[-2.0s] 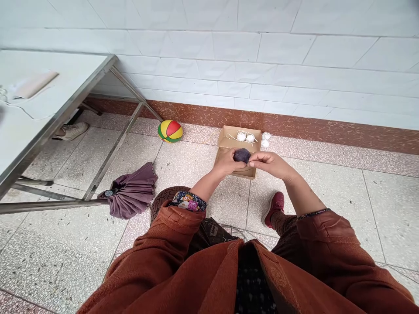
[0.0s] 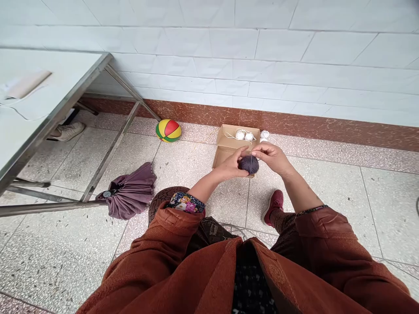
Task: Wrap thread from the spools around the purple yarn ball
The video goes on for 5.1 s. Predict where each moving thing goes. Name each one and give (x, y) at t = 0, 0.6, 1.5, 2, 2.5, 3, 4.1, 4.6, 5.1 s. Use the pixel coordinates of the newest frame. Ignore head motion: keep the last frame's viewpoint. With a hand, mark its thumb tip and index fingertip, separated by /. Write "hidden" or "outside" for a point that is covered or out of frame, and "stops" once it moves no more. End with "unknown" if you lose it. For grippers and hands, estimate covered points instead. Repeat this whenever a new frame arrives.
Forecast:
purple yarn ball: (249, 164) (234, 140) (244, 150) (250, 157) (236, 146) (245, 148) (237, 141) (252, 156) (240, 149)
left hand: (249, 175)/(252, 147) (238, 147)/(238, 133) unknown
right hand: (250, 152)/(251, 156) (242, 161)/(245, 164) (239, 158)/(241, 161) (250, 144)/(252, 150) (241, 159)/(242, 163) (250, 144)/(251, 149) (242, 157)/(245, 162) (253, 142)/(254, 148) (247, 152)/(247, 156)

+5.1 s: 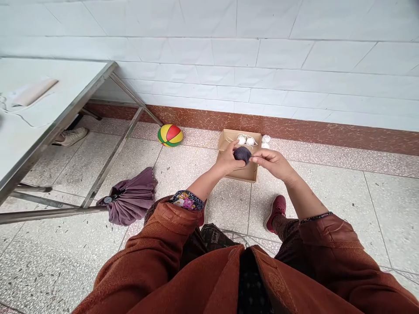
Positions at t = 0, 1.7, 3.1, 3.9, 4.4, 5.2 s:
purple yarn ball: (242, 155) (243, 153) (244, 153) (249, 158) (249, 166) (239, 152)
left hand: (245, 165)/(241, 141) (246, 163)/(246, 141) (244, 160)/(248, 142) (248, 169)/(253, 145) (250, 178)/(253, 146) (245, 155)/(236, 144)
right hand: (250, 159)/(250, 163) (253, 161)/(251, 163) (251, 155)/(253, 159) (254, 152)/(255, 156) (251, 159)/(252, 162) (246, 167)/(248, 170)

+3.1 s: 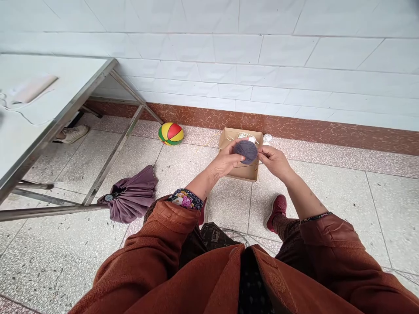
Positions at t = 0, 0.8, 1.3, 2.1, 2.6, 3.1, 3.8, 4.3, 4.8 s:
purple yarn ball: (245, 152) (251, 157) (250, 165) (240, 151) (257, 163) (249, 159) (241, 154) (252, 159) (246, 161)
left hand: (245, 159)/(249, 141) (250, 169)/(255, 144) (251, 177)/(254, 145) (247, 154)/(238, 143) (255, 171)/(260, 149) unknown
right hand: (252, 154)/(254, 158) (255, 151)/(257, 155) (253, 159)/(253, 161) (247, 166)/(249, 169) (257, 149)/(257, 154) (250, 163)/(251, 166) (245, 168)/(246, 172) (253, 153)/(255, 159) (254, 154)/(254, 158)

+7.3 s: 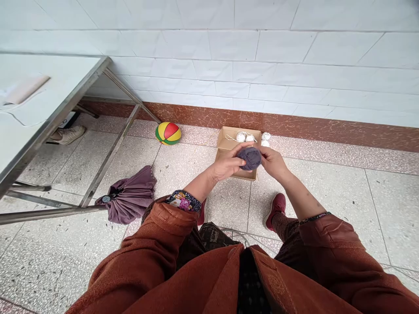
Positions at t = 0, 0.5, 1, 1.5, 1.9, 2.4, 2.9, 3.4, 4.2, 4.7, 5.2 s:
purple yarn ball: (249, 158) (246, 159) (233, 147) (245, 150) (245, 159) (238, 139) (245, 144) (248, 155) (239, 143) (255, 154) (234, 138)
left hand: (247, 164)/(254, 146) (248, 168)/(249, 148) (238, 150)/(236, 140) (244, 155)/(249, 142) (246, 166)/(248, 149) (240, 147)/(240, 131) (241, 150)/(251, 136) (246, 161)/(254, 141) (241, 151)/(240, 136) (252, 161)/(258, 142) (236, 147)/(233, 131)
right hand: (252, 153)/(253, 158) (250, 155)/(250, 158) (240, 168)/(241, 173) (248, 157)/(248, 162) (252, 150)/(253, 156) (239, 158)/(242, 163) (244, 146)/(247, 152) (252, 142)/(254, 148) (248, 150)/(249, 155) (259, 139)/(260, 147) (239, 158)/(244, 163)

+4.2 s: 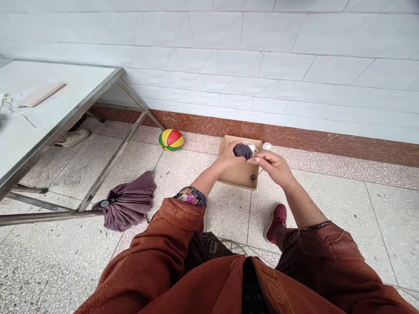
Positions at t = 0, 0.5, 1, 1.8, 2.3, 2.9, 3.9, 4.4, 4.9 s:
purple yarn ball: (243, 152) (259, 163) (238, 147) (234, 136) (249, 162) hidden (240, 146) (256, 162) (243, 157)
left hand: (244, 160)/(244, 145) (256, 170)/(262, 152) (240, 156)/(237, 140) (234, 140)/(233, 128) (248, 172)/(252, 149) unknown
right hand: (253, 159)/(253, 163) (262, 149)/(263, 156) (243, 167)/(247, 172) (251, 157)/(252, 163) (262, 151)/(259, 155) (240, 170)/(243, 175) (247, 170)/(249, 174) (257, 154)/(257, 161) (252, 163)/(252, 167)

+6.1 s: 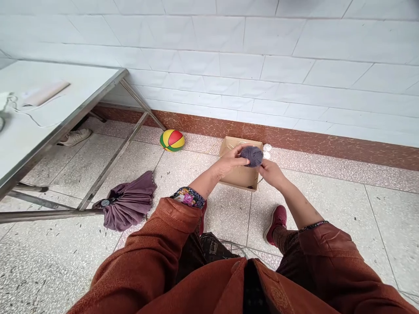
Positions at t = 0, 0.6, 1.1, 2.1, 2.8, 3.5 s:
purple yarn ball: (251, 156) (258, 169) (246, 160) (255, 170) (250, 169) (247, 160)
left hand: (249, 163)/(253, 147) (254, 177)/(260, 152) (247, 171)/(249, 154) (253, 180)/(261, 156) (249, 179)/(254, 157) (248, 172)/(248, 152)
right hand: (251, 164)/(252, 169) (260, 156)/(260, 162) (252, 164)/(252, 169) (260, 157)/(260, 162) (254, 159)/(254, 164) (253, 167)/(253, 170)

